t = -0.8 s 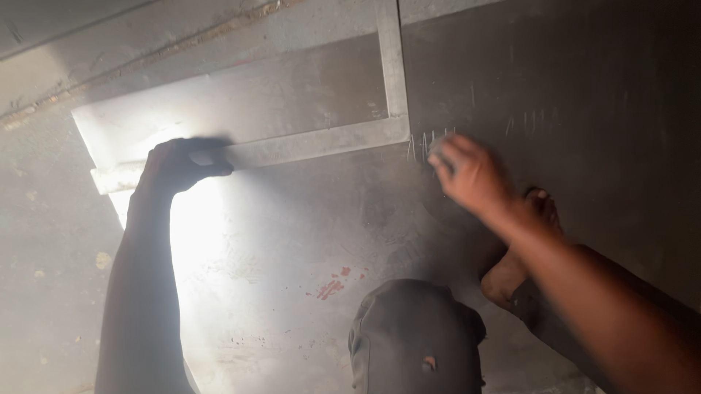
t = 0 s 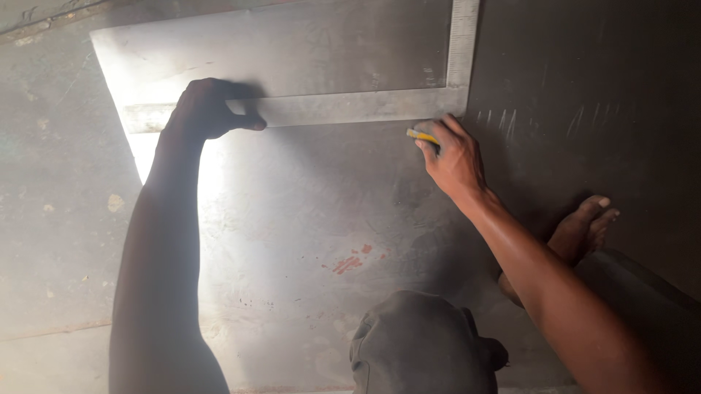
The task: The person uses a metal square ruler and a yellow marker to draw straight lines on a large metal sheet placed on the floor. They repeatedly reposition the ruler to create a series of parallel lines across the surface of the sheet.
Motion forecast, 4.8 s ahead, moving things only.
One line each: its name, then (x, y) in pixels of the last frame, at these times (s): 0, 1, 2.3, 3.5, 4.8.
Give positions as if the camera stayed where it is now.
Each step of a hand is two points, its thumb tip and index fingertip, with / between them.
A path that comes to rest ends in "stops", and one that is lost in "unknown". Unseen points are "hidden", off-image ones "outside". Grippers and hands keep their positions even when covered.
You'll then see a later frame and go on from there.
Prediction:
yellow marker: (423, 136) (418, 134) (397, 126) hidden (384, 124)
right hand: (419, 143)/(419, 131) (416, 148)/(415, 135) (396, 132)/(395, 123) (404, 203)/(410, 174) (386, 131)/(384, 121)

